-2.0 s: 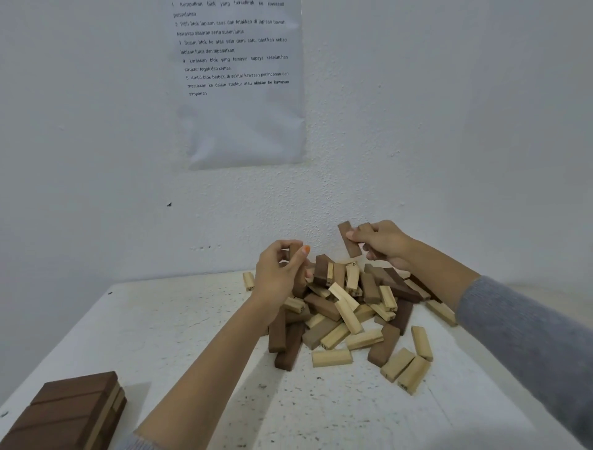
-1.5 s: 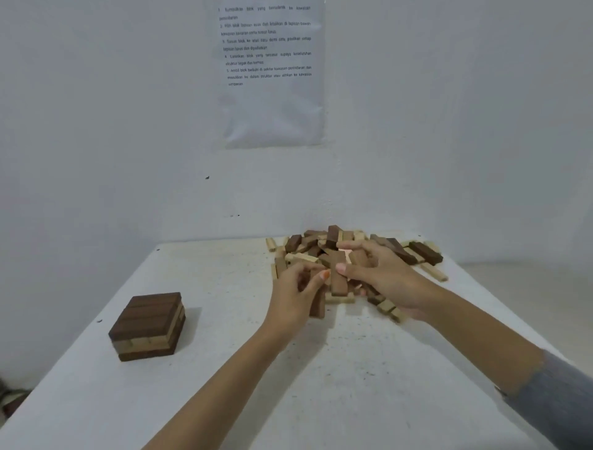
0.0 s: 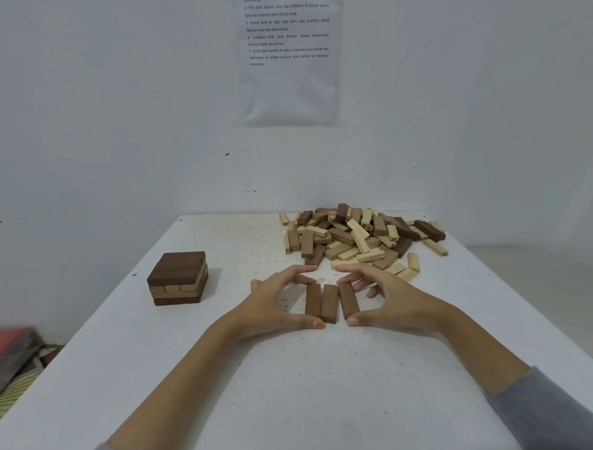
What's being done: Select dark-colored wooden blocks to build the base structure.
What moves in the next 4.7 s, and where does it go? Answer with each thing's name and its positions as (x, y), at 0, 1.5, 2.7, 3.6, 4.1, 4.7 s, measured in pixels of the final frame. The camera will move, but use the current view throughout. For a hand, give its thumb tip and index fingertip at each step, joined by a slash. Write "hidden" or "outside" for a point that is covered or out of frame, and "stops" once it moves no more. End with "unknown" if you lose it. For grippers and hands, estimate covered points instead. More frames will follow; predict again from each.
reddish-brown wooden block: (313, 301) (313, 301) (311, 302) (304, 291) (221, 241) (161, 241)
reddish-brown wooden block: (330, 302) (327, 303) (326, 303) (321, 292) (240, 242) (177, 241)
reddish-brown wooden block: (348, 301) (343, 302) (342, 302) (338, 293) (260, 243) (196, 242)
left hand: (324, 321)/(318, 267) (320, 321)/(319, 265) (320, 324)/(315, 264) (308, 315)/(311, 250) (231, 268)/(235, 195) (165, 257)/(175, 208)
right hand: (344, 322)/(334, 266) (331, 323)/(326, 266) (329, 326)/(327, 257) (323, 322)/(322, 262) (238, 269)/(242, 209) (170, 258)/(182, 211)

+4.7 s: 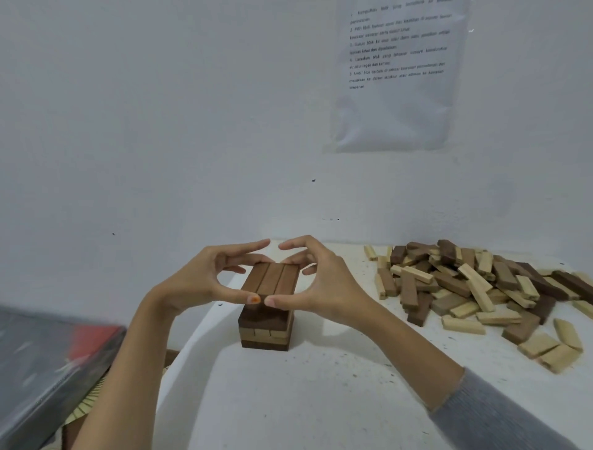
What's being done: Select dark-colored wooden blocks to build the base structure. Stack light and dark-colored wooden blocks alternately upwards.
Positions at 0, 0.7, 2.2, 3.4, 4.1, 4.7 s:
reddish-brown wooden block: (255, 279) (250, 298) stops
reddish-brown wooden block: (271, 280) (265, 299) stops
reddish-brown wooden block: (287, 281) (281, 300) stops
left hand: (260, 299)/(269, 242) (255, 320)/(266, 266) (252, 315)/(259, 254) (244, 271)/(262, 274) (287, 269)/(296, 251) (453, 295)/(458, 291)
right hand: (265, 302)/(279, 248) (260, 320)/(273, 269) (258, 310)/(281, 252) (287, 278)/(281, 281) (373, 285)/(357, 271) (534, 320)/(511, 312)

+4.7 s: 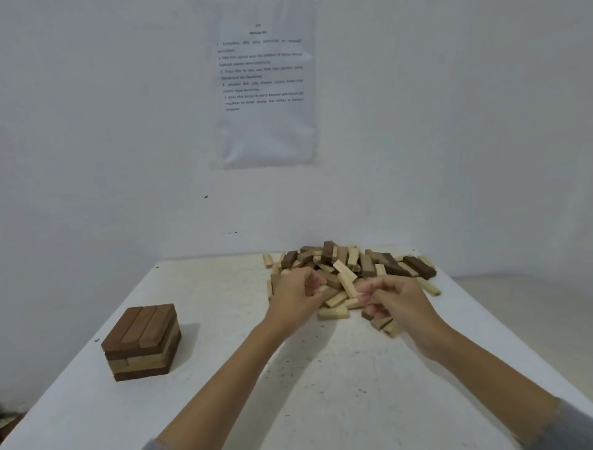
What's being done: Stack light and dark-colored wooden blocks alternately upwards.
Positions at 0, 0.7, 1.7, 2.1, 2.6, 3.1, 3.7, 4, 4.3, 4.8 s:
tan wooden block: hidden hidden (328, 251) (332, 248) (340, 260) (334, 263) (333, 268) (327, 284) (313, 345) (301, 374)
tan wooden block: hidden hidden hidden hidden (371, 256) (371, 257) (365, 261) (347, 286) (330, 349) (321, 376)
tan wooden block: hidden hidden (386, 251) (392, 259) (390, 268) (389, 278) (391, 277) (395, 305) (387, 360) (371, 384)
left hand: (321, 289)/(325, 285) (337, 295)/(337, 281) (329, 238)/(342, 249) (333, 237)/(346, 246) (341, 243)/(348, 251) (338, 247)/(345, 259) (336, 252)/(343, 259) (330, 267)/(332, 263) (316, 322)/(319, 318) (296, 341)/(302, 341)
right hand: (375, 299)/(359, 296) (358, 267)/(368, 255) (378, 233)/(377, 234) (387, 231)/(382, 228) (358, 267)/(374, 263) (355, 266)/(369, 270) (358, 242)/(364, 246) (340, 267)/(341, 266) (316, 325)/(321, 324) (316, 333)/(319, 336)

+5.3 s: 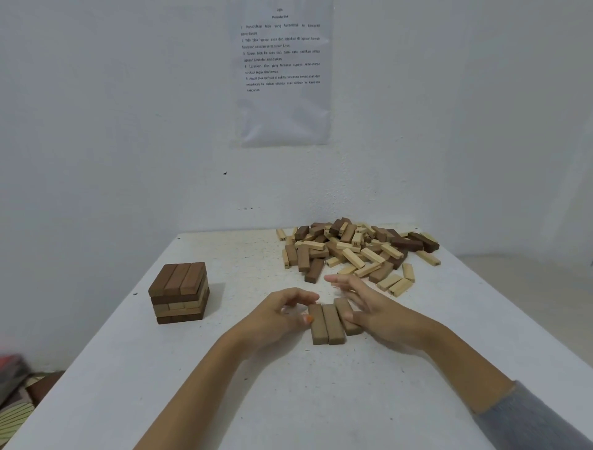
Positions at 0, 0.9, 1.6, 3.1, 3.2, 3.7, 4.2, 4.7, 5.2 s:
tan wooden block: (318, 324) (342, 326) (340, 324) (341, 324) (341, 324) (341, 322) (332, 310) (226, 267) (176, 272)
tan wooden block: (334, 324) (342, 313) (338, 311) (340, 311) (339, 311) (338, 308) (330, 296) (227, 254) (179, 260)
tan wooden block: (348, 316) (335, 303) (335, 301) (336, 300) (335, 300) (333, 296) (326, 284) (231, 245) (187, 254)
left hand: (315, 313)/(322, 296) (334, 333)/(304, 289) (341, 332)/(310, 288) (336, 332)/(334, 307) (333, 332)/(332, 308) (334, 335)/(321, 283) (320, 320)/(305, 264) (209, 274)/(199, 225) (162, 280)/(152, 244)
right hand: (341, 315)/(320, 280) (349, 327)/(346, 278) (345, 328)/(355, 285) (348, 330)/(340, 313) (348, 330)/(339, 314) (348, 333)/(337, 288) (341, 323)/(338, 268) (240, 278)/(245, 226) (184, 280)/(196, 236)

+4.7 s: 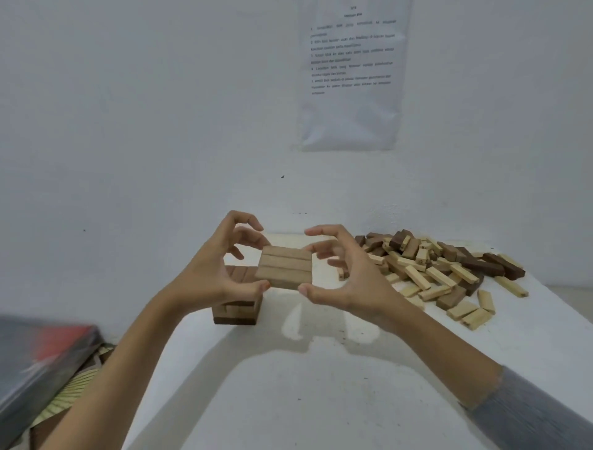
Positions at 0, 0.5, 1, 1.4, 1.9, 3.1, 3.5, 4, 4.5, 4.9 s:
tan wooden block: (284, 277) (233, 275) (230, 281) stops
tan wooden block: (285, 264) (236, 263) (233, 271) stops
tan wooden block: (287, 252) (240, 255) (237, 263) stops
left hand: (268, 285)/(261, 232) (219, 282)/(212, 245) (217, 289)/(215, 252) (218, 289)/(219, 254) (187, 240)/(200, 229) (200, 252)/(225, 252) (188, 251)/(213, 253) (236, 263)/(255, 242) (379, 278)/(388, 280) (392, 253)/(401, 255)
right hand: (298, 291)/(306, 236) (240, 284)/(254, 241) (239, 289)/(247, 249) (239, 291)/(247, 253) (253, 267)/(259, 242) (250, 253)/(251, 259) (264, 254)/(250, 258) (325, 262)/(318, 248) (428, 299)/(412, 293) (476, 268)/(459, 261)

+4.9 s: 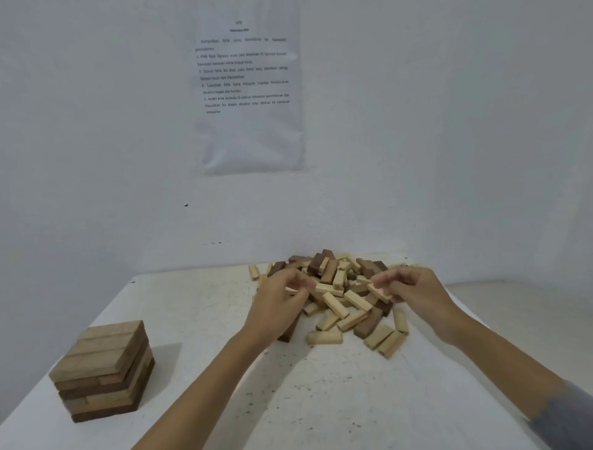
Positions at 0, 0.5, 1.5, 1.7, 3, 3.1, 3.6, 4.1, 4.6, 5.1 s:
dark brown wooden block: (277, 268) (308, 260) (319, 252) (323, 237) (344, 271) (343, 284) (286, 368) (285, 400) stops
dark brown wooden block: hidden hidden (384, 270) (384, 270) (365, 259) (360, 277) (315, 393) (310, 411) stops
dark brown wooden block: (397, 278) (400, 268) (402, 251) (397, 242) (388, 249) (384, 266) (337, 374) (323, 391) (328, 408) (332, 423)
left hand: (306, 285)/(315, 287) (319, 254)/(310, 250) (317, 252)/(318, 242) (320, 236)/(322, 227) (345, 263)/(344, 250) (343, 276)/(342, 261) (289, 358)/(289, 341) (287, 383)/(288, 368) (293, 443)/(292, 363) (307, 444)/(293, 350)
right hand: (391, 289)/(374, 284) (385, 274)/(381, 267) (394, 243)/(390, 242) (382, 260)/(378, 245) (360, 254)/(354, 242) (355, 269)/(349, 257) (301, 373)/(305, 359) (291, 387)/(295, 369) (312, 380)/(311, 359) (334, 447)/(305, 355)

